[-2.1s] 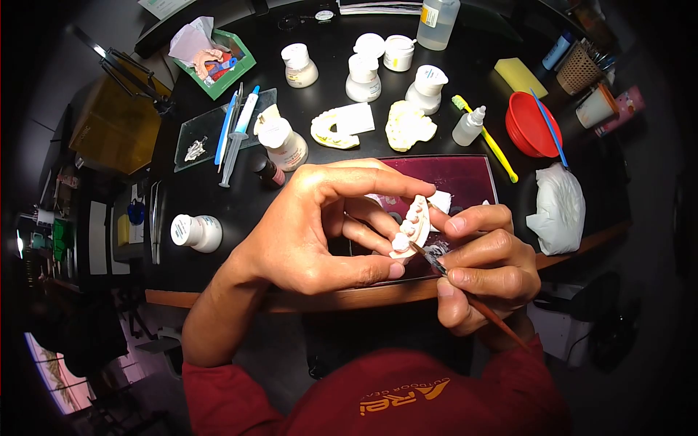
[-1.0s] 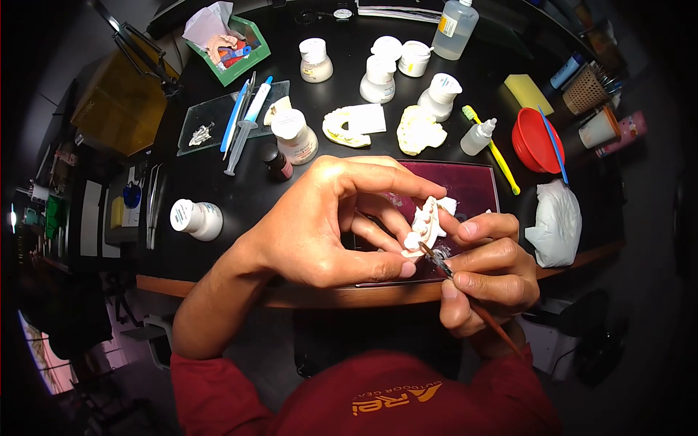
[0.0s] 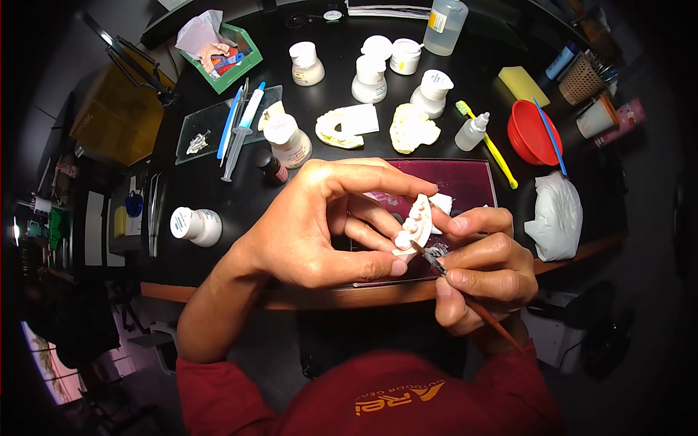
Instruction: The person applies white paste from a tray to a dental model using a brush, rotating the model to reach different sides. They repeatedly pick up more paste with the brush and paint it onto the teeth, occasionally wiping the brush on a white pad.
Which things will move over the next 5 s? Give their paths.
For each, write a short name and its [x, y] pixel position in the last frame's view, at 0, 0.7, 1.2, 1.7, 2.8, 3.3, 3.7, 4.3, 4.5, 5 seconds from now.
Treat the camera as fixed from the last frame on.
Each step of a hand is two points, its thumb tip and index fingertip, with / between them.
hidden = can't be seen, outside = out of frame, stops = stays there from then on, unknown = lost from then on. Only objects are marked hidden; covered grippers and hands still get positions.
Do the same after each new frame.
white plaster dental model: [414, 226] [415, 227] [410, 206] [395, 179] [398, 172] [412, 206] [405, 193] stops
thin brush with brown handle: [466, 298] [468, 297] [587, 186] [600, 166] [514, 246] [472, 281] [452, 293] [485, 268] [584, 263] [591, 273]
left hand: [394, 266]/[428, 192] [396, 269]/[431, 189] [394, 248]/[414, 166] [398, 219]/[398, 150] [397, 215]/[399, 133] [392, 241]/[417, 166] [394, 227]/[411, 159] [397, 231]/[411, 154] [394, 228]/[404, 152] [397, 229]/[406, 156]
right hand: [431, 278]/[447, 275] [435, 276]/[450, 271] [562, 150]/[564, 138] [573, 151]/[574, 152] [485, 235]/[489, 207] [439, 260]/[452, 255] [415, 273]/[422, 279] [458, 255]/[474, 241] [566, 235]/[579, 222] [578, 232]/[577, 244]

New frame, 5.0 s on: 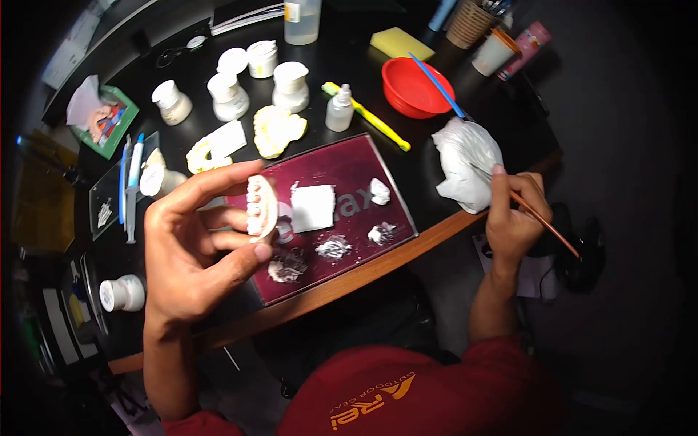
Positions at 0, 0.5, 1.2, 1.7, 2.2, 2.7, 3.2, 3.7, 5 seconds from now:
white plaster dental model: [261, 208] [268, 220] [268, 224] [267, 226] [268, 229] [266, 233] stops
thin brush with brown handle: [525, 207] [349, 276] [336, 282] [334, 283] [337, 288] [332, 290] stops
left hand: [260, 244]/[251, 166] [260, 261]/[265, 178] [260, 266]/[266, 188] [258, 267]/[266, 189] [259, 270]/[268, 191] [254, 273]/[268, 195] [254, 273]/[267, 195] [257, 274]/[269, 197] [255, 275]/[268, 191]
right hand: [494, 171]/[497, 183] [313, 264]/[316, 247] [303, 263]/[306, 256] [299, 266]/[305, 259] [301, 269]/[308, 262] [296, 274]/[302, 265] [295, 274]/[301, 268] [297, 275]/[307, 270] [293, 272]/[298, 269]

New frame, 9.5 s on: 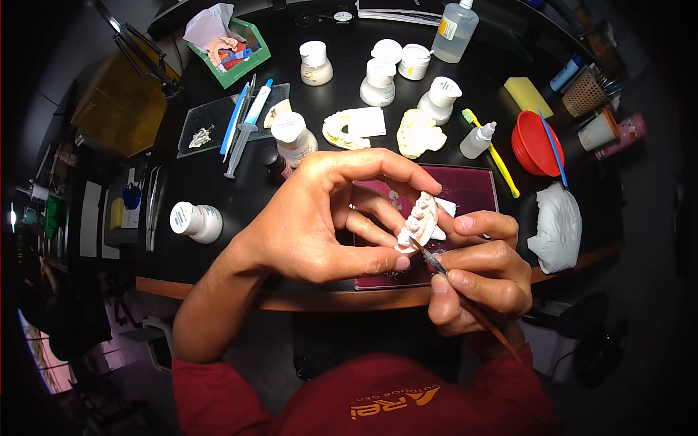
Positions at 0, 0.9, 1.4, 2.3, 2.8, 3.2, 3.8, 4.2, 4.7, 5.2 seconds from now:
white plaster dental model: [420, 222] [416, 226] [417, 226] [413, 226] [414, 227] [402, 190] [401, 194] [402, 194] [405, 200] [409, 210]
thin brush with brown handle: [464, 299] [463, 295] [459, 299] [458, 299] [460, 300] [518, 301] [519, 309] [519, 309] [519, 305] [512, 299]
left hand: [399, 259]/[430, 190] [392, 258]/[431, 194] [391, 258]/[432, 194] [390, 255]/[426, 195] [392, 255]/[424, 195] [395, 223]/[396, 156] [413, 226]/[386, 146] [411, 229]/[387, 149] [413, 234]/[397, 159] [390, 245]/[416, 172]
right hand: [429, 275]/[450, 273] [428, 272]/[449, 269] [426, 276]/[445, 273] [423, 273]/[443, 273] [427, 272]/[447, 273] [500, 281]/[511, 281] [496, 283]/[505, 288] [495, 281]/[505, 288] [497, 283]/[508, 286] [485, 283]/[507, 271]

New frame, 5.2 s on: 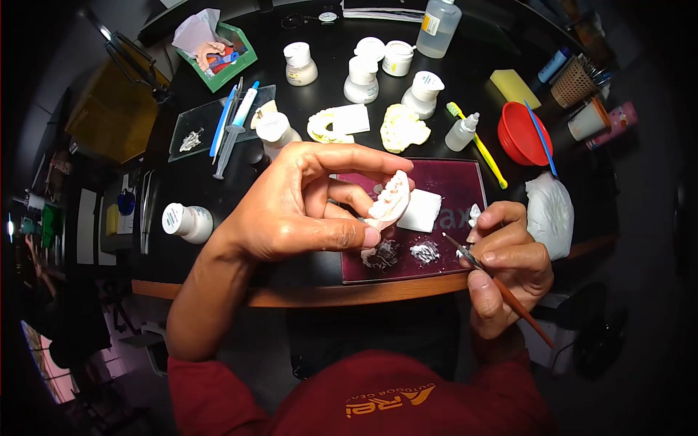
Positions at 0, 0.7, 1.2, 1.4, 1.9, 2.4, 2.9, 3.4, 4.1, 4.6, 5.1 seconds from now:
white plaster dental model: [389, 201] [393, 209] [395, 204] [393, 200] [393, 199] [392, 197] [387, 185] [388, 189] [393, 191] stops
thin brush with brown handle: [498, 287] [454, 280] [480, 267] [475, 277] [466, 279] [518, 279] [501, 299] [514, 294] [515, 293] [519, 294] [513, 236]
left hand: [370, 236]/[396, 164] [368, 248]/[401, 180] [377, 247]/[400, 166] [378, 243]/[396, 162] [377, 244]/[394, 163] [385, 237]/[392, 159] [399, 223]/[374, 144] [403, 226]/[374, 148] [405, 229]/[383, 149] [391, 230]/[388, 152] [377, 235]/[401, 154]
right hand: [470, 272]/[491, 259] [459, 314]/[448, 247] [450, 271]/[469, 244] [425, 263]/[459, 252] [413, 266]/[446, 252] [485, 267]/[509, 262] [485, 283]/[489, 278] [491, 275]/[494, 271] [489, 274]/[493, 270] [496, 278]/[501, 272] [485, 240]/[483, 211]

